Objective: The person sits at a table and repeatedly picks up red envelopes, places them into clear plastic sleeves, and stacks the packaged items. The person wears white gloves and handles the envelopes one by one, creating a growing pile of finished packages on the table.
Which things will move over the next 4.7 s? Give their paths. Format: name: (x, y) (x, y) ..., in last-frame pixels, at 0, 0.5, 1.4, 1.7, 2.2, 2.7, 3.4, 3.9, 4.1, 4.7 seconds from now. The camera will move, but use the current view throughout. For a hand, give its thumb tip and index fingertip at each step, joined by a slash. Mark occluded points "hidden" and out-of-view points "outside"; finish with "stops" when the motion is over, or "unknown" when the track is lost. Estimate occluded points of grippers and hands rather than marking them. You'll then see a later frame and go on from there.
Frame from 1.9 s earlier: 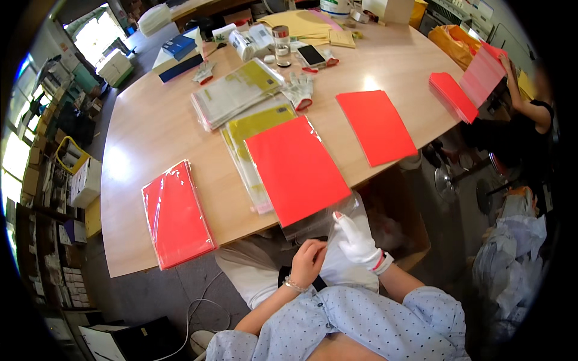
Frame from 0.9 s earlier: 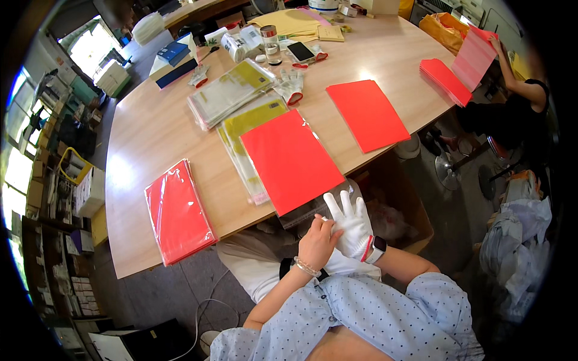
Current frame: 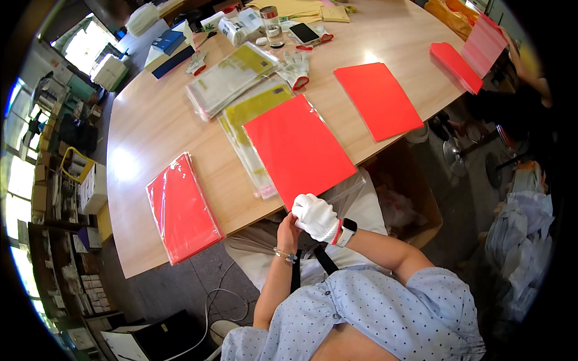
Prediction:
red envelope: (299, 150) (302, 152) (299, 155) (253, 171) (182, 205) stops
clear plastic sleeve: (301, 154) (303, 155) (299, 155) (253, 171) (182, 204) stops
red envelope: (377, 99) (377, 99) (377, 99) (377, 99) (377, 99) (379, 96) (387, 111) (386, 111) (390, 136) (341, 190)
left hand: (289, 212)/(300, 210) (283, 220)/(294, 224) (280, 210)/(281, 212) (236, 230)/(231, 225) (170, 251)/(158, 244) (187, 220)/(173, 211) (195, 216)/(182, 211) (275, 173)/(274, 161) (278, 164)/(275, 161) (268, 163)/(266, 169)
right hand: (298, 219)/(297, 212) (420, 212)/(420, 209) (352, 174)/(354, 181) (315, 196)/(314, 200) (216, 230)/(222, 227) (379, 142)/(381, 126) (387, 165)/(390, 158) (411, 141)/(408, 141) (427, 167)/(424, 159) (392, 213)/(388, 208)

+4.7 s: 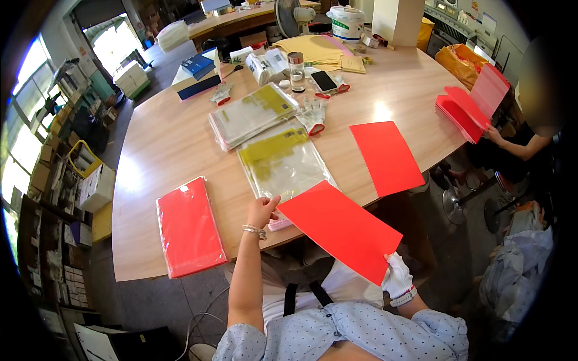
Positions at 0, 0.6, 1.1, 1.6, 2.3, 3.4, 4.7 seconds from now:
red envelope: (343, 230) (347, 225) (314, 204) (309, 193) (306, 196) (246, 202) (190, 227)
clear plastic sleeve: (286, 171) (285, 175) (303, 187) (311, 197) (307, 199) (246, 202) (190, 226)
left hand: (279, 199)/(276, 204) (301, 221)/(286, 207) (336, 255)/(333, 245) (296, 250)/(306, 246) (285, 258)/(280, 249) (221, 259)/(216, 252) (249, 227)/(249, 214)
right hand: (388, 253)/(384, 248) (389, 255)/(385, 250) (350, 239)/(344, 239) (315, 250)/(316, 247) (392, 244)/(391, 236) (301, 235)/(295, 222) (418, 180)/(418, 179)

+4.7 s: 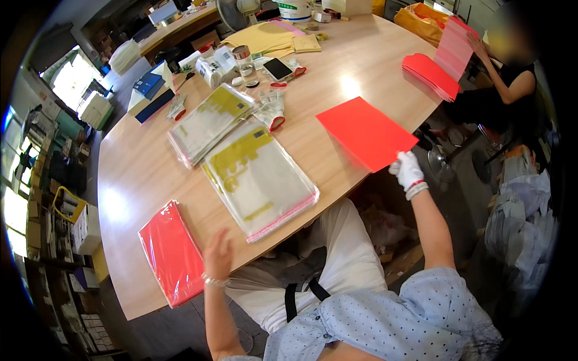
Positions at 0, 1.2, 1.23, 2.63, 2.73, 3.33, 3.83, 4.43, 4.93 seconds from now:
red envelope: (367, 132) (326, 230) (327, 230) (280, 194) (277, 196) (281, 197) (282, 201) (173, 255) (176, 252)
clear plastic sleeve: (259, 180) (244, 179) (245, 178) (280, 198) (278, 199) (284, 199) (283, 202) (173, 255) (176, 252)
left hand: (230, 243)/(227, 230) (253, 213)/(254, 207) (255, 214)/(254, 206) (278, 258)/(289, 254) (277, 258)/(290, 255) (281, 262)/(277, 260) (272, 251)/(276, 251) (166, 298)/(158, 291) (187, 267)/(174, 256)
right hand: (398, 152)/(398, 152) (381, 238)/(376, 237) (380, 239)/(376, 238) (293, 259)/(294, 258) (336, 233)/(336, 231) (344, 217)/(341, 213) (336, 209)/(334, 205) (204, 277)/(206, 273) (247, 242)/(243, 237)

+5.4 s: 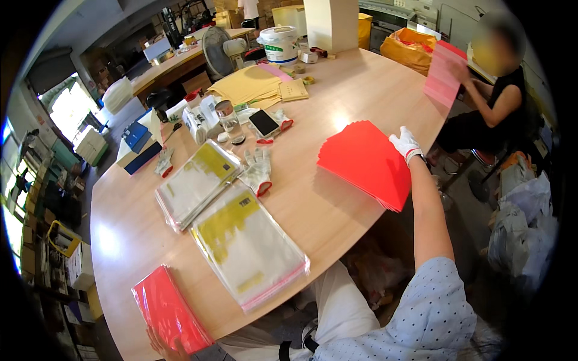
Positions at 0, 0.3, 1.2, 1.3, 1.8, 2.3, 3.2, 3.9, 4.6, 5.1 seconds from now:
fanned stack of red envelopes: (368, 163) (366, 166) (353, 185) stops
red envelope: hidden hidden (359, 186) (359, 188) (361, 214) (370, 214) (322, 291) (307, 290) (258, 265) (259, 268)
clear plastic sleeve: (248, 244) (248, 244) (248, 244) (248, 244) (250, 237) (250, 238) (239, 242) (241, 252) (263, 258) (261, 271)
left hand: (175, 336)/(157, 326) (184, 333)/(174, 323) (228, 349)/(219, 341) (236, 339)/(232, 333) (262, 280)/(256, 271) (265, 276)/(261, 274) (252, 281)/(252, 281) (263, 277)/(260, 274) (301, 297)/(302, 292) (272, 320)/(276, 310)
right hand: (392, 136)/(402, 130) (384, 140)/(391, 145) (375, 234)/(372, 216) (374, 240)/(370, 226) (387, 256)/(390, 250) (408, 233)/(404, 228) (374, 301)/(368, 296) (359, 306)/(354, 304) (306, 287)/(300, 290) (293, 320)/(294, 318)

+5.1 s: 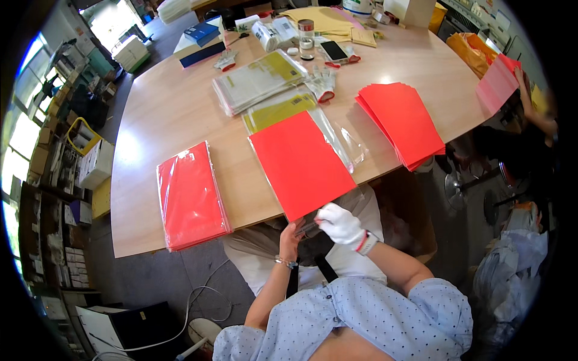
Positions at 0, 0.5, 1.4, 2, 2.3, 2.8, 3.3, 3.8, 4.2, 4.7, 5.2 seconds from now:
red envelope: (302, 164) (301, 168) (299, 171) (188, 197) stops
clear plastic sleeve: (303, 168) (302, 172) (299, 171) (188, 196) stops
red envelope: (406, 122) (406, 122) (406, 122) (406, 122) (406, 122) (406, 119) (410, 134) (406, 145) (370, 213) (366, 215) (358, 212)
thin adhesive backing strip: (310, 225) (418, 182) hidden hidden hidden hidden hidden hidden hidden hidden hidden
left hand: (294, 225)/(298, 217) (283, 227)/(295, 226) (272, 220)/(275, 226) (166, 239)/(158, 230) (194, 217)/(185, 202) (205, 212)/(196, 201) (323, 189)/(319, 183) (299, 187)/(297, 184) (298, 184)/(296, 183) (297, 185)/(295, 179) (294, 177)/(293, 176)
right hand: (319, 224)/(320, 222) (431, 192)/(432, 193) (349, 192)/(353, 197) (222, 221)/(226, 223) (232, 224)/(235, 225) (412, 170)/(416, 162) (413, 181)/(416, 177) (431, 173)/(426, 177) (420, 221)/(413, 212) (416, 222)/(407, 212) (409, 214)/(399, 206)

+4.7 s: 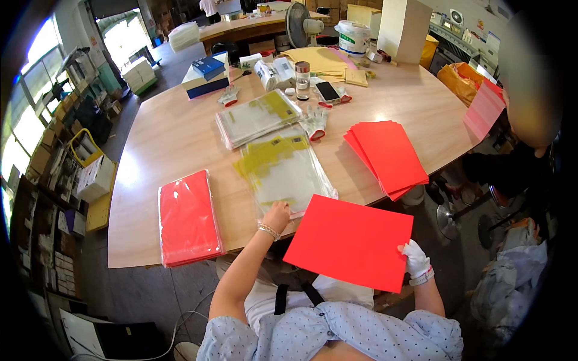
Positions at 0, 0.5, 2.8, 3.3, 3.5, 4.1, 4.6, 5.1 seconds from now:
red envelope: (350, 242) (343, 239) (309, 197) (310, 196) (313, 201) (300, 205) (186, 220) (190, 220)
clear plastic sleeve: (284, 176) (285, 176) (310, 201) (310, 199) (312, 201) (300, 204) (186, 219) (191, 219)
left hand: (288, 216)/(287, 211) (286, 208)/(285, 208) (284, 248)/(297, 250) (288, 253)/(289, 245) (287, 251)/(286, 248) (275, 246)/(272, 242) (165, 259)/(155, 246) (193, 239)/(187, 226)
right hand: (399, 247)/(390, 239) (392, 240)/(383, 233) (392, 218)/(393, 220) (359, 231)/(358, 223) (359, 228)/(361, 228) (341, 232)/(339, 234) (214, 247)/(219, 247) (342, 213)/(341, 208)

